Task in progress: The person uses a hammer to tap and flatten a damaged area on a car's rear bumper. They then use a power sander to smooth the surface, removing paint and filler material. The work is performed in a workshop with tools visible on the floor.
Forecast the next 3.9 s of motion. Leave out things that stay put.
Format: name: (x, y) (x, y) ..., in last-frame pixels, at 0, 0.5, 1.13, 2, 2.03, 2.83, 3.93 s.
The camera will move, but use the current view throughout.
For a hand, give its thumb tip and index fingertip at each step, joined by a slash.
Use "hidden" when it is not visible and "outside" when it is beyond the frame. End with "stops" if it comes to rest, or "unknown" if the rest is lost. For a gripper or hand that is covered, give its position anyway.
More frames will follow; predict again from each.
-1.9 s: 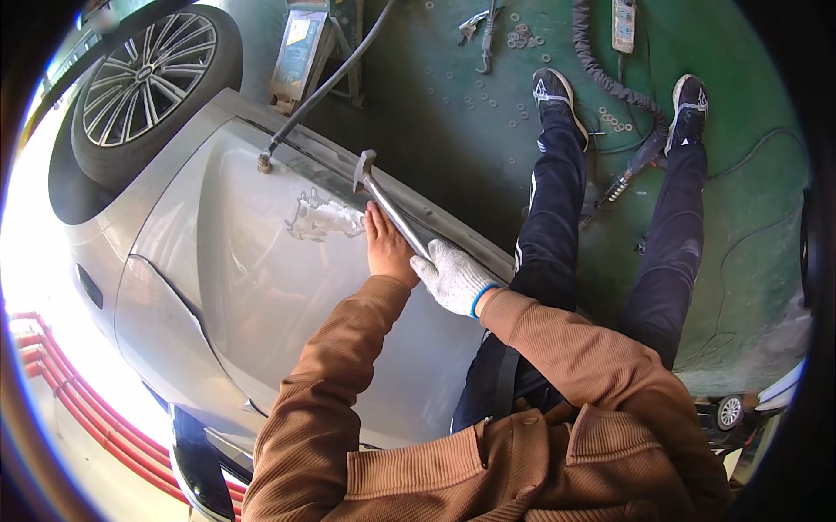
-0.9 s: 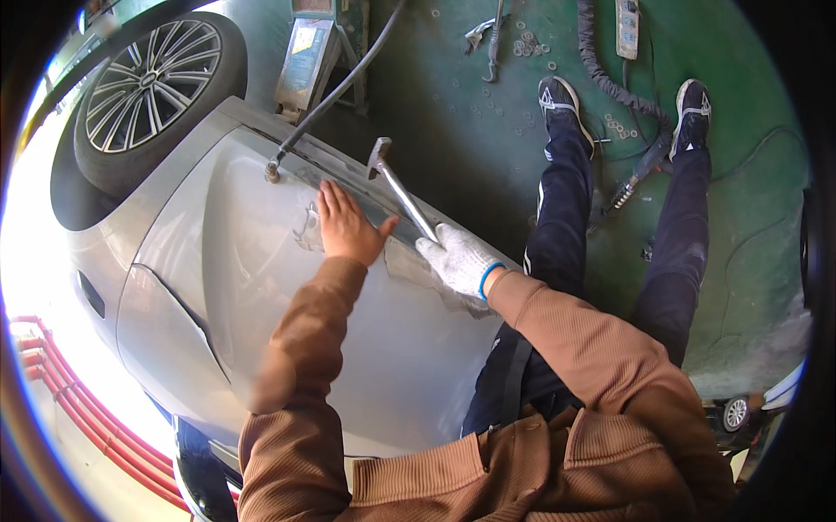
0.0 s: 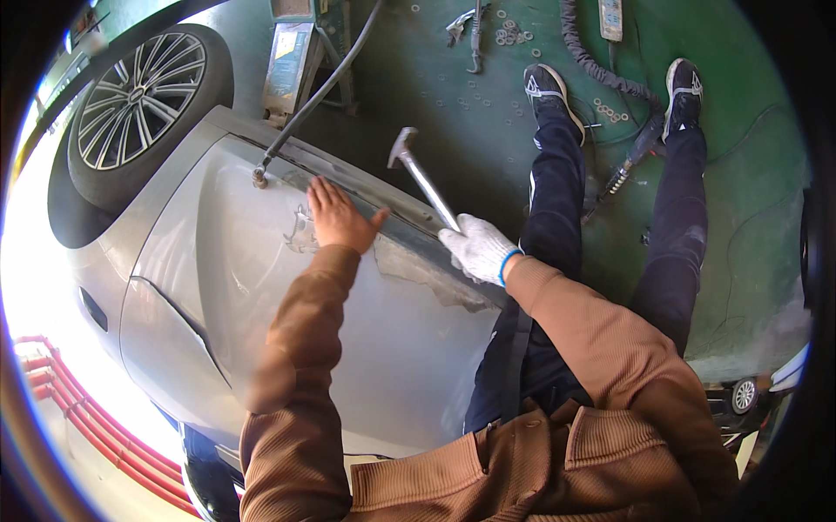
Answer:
steel body hammer: (428, 191) (409, 202) (424, 222) (436, 238) (437, 239) (447, 228) (474, 238)
left hand: (386, 209)/(330, 181) (421, 249)/(392, 214) (400, 233)/(351, 199) (466, 304)/(445, 264) (464, 306)/(442, 264) (450, 271)/(417, 235) (469, 280)/(432, 241)
right hand: (442, 235)/(450, 244) (426, 255)/(438, 253) (442, 270)/(454, 274) (453, 286)/(466, 287) (453, 288)/(466, 291) (461, 279)/(470, 286) (486, 286)/(490, 292)

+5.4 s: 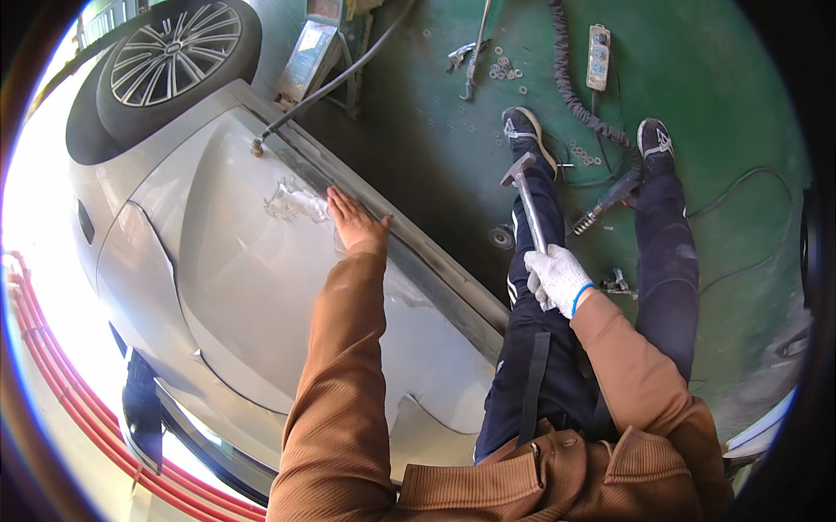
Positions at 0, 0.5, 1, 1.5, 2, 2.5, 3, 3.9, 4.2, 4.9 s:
steel body hammer: (532, 215) (485, 234) (391, 238) (428, 257) (424, 264) (426, 268) (437, 250) (458, 257) (431, 275) (441, 277)
left hand: (386, 216)/(343, 189) (431, 273)/(393, 237) (425, 299)/(417, 265) (394, 242)/(363, 207) (432, 301)/(420, 266) (387, 246)/(359, 210) (432, 288)/(414, 252) (437, 289)/(406, 247) (441, 306)/(422, 268) (404, 252)/(374, 218)
right hand: (528, 255)/(532, 267) (483, 277)/(484, 287) (400, 277)/(402, 285) (434, 296)/(440, 304) (429, 303)/(435, 311) (432, 308)/(440, 318) (439, 293)/(443, 302) (459, 295)/(461, 301) (441, 306)/(445, 316) (447, 315)/(454, 326)

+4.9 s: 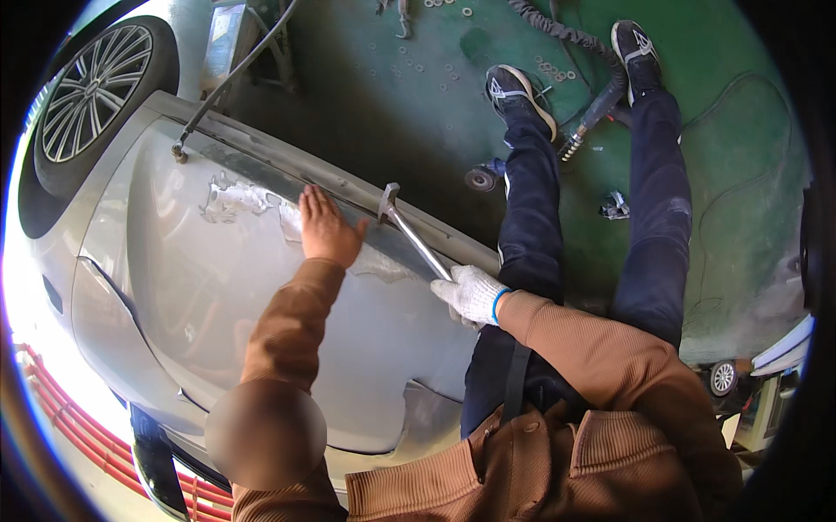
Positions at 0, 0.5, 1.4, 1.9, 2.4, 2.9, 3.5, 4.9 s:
steel body hammer: (417, 241) (410, 246) (464, 215) (440, 255) (496, 229) (503, 220) (516, 224) (568, 244)
left hand: (369, 223)/(327, 193) (438, 285)/(417, 249) (453, 282)/(417, 239) (443, 299)/(418, 258) (486, 316)/(456, 274) (499, 345)/(496, 310) (476, 333)/(470, 291) (524, 348)/(514, 306)
right hand: (433, 285)/(444, 295) (428, 285)/(435, 295) (470, 258)/(475, 271) (455, 293)/(463, 305) (498, 270)/(504, 285) (505, 264)/(509, 280) (515, 266)/(519, 283) (563, 286)/(560, 306)

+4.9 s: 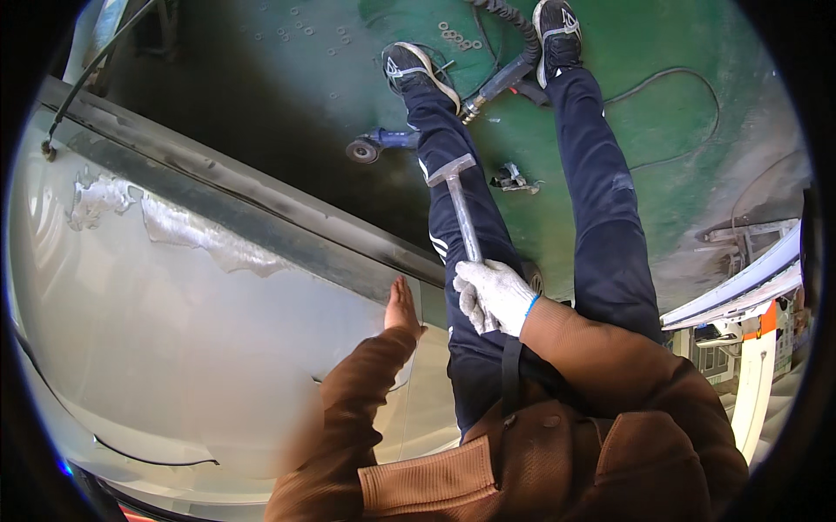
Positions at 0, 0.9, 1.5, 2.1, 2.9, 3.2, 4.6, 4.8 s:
steel body hammer: (464, 219) (358, 283) (327, 269) (293, 253) (386, 202) (352, 217) (203, 201) (205, 201)
left hand: (421, 324)/(405, 281) (315, 288)/(292, 240) (252, 251)/(225, 201) (197, 204)/(164, 167) (339, 265)/(296, 221) (375, 312)/(346, 267) (250, 235)/(219, 200) (279, 256)/(255, 219)
right hand: (460, 265)/(458, 285) (364, 324)/(371, 341) (337, 320)/(346, 334) (310, 306)/(318, 313) (388, 252)/(395, 269) (362, 275)/(367, 289) (231, 253)/(244, 266) (227, 250)/(241, 269)

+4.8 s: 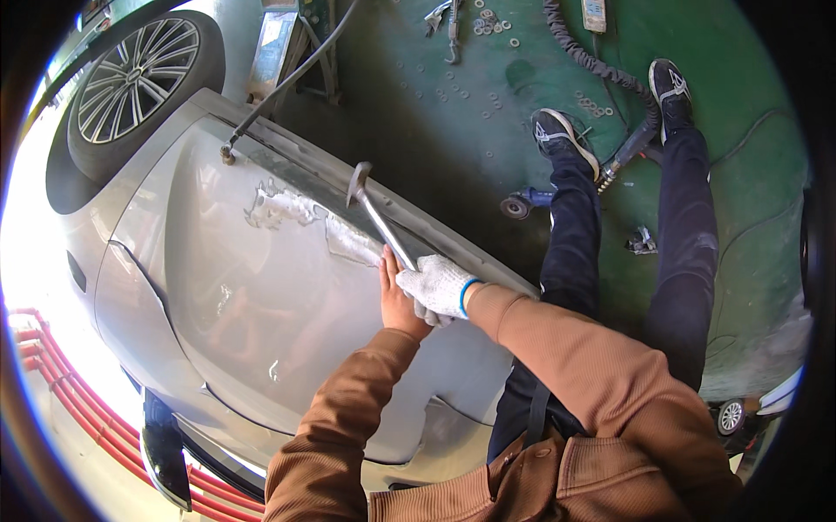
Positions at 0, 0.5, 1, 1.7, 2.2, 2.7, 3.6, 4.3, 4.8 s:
steel body hammer: (385, 231) (401, 241) (446, 236) (452, 276) (582, 224) (648, 203) (627, 179) (610, 171) (479, 171)
left hand: (437, 288)/(420, 254) (320, 200)/(292, 173) (451, 281)/(417, 246) (354, 209)/(321, 181) (411, 216)/(364, 189) (511, 320)/(486, 282) (437, 294)/(417, 253) (314, 168)/(266, 149) unknown
right hand: (400, 273)/(407, 291) (417, 295)/(427, 306) (455, 293)/(462, 307) (466, 332)/(474, 341) (572, 268)/(577, 285) (636, 248)/(636, 262) (614, 214)/(612, 229) (596, 204)/(593, 221) (479, 228)/(488, 230)

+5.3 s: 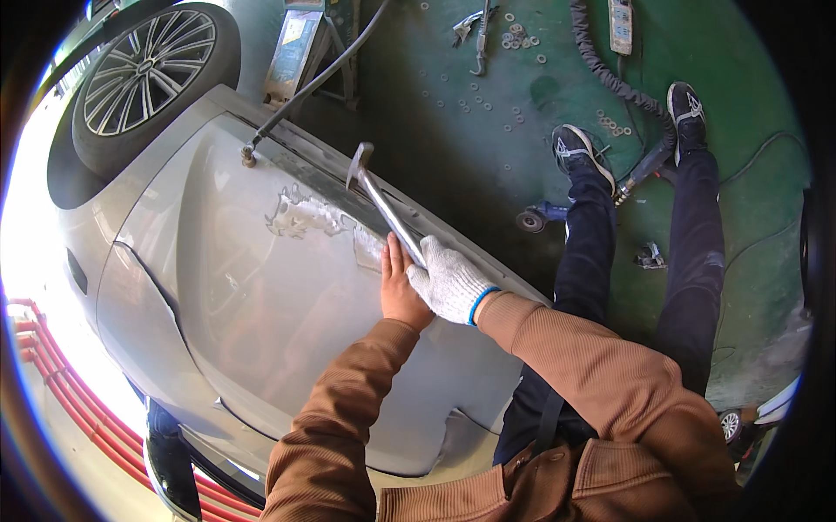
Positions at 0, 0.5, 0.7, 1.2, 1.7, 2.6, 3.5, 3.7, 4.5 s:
steel body hammer: (389, 215) (385, 220) (417, 225) (433, 218) (445, 262) (441, 251) (501, 251) (468, 276) (525, 269)
left hand: (439, 278)/(425, 244) (408, 275)/(380, 236) (367, 205)/(323, 173) (444, 275)/(409, 238) (466, 326)/(437, 282) (456, 305)/(435, 267) (483, 301)/(446, 265) (483, 320)/(465, 283) (485, 305)/(453, 265)
right hand: (412, 278)/(423, 262) (412, 267)/(424, 256) (439, 278)/(450, 268) (450, 277)/(463, 265) (473, 316)/(481, 305) (466, 306)/(476, 293) (515, 304)/(522, 301) (495, 333)/(502, 323) (531, 321)/(538, 320)

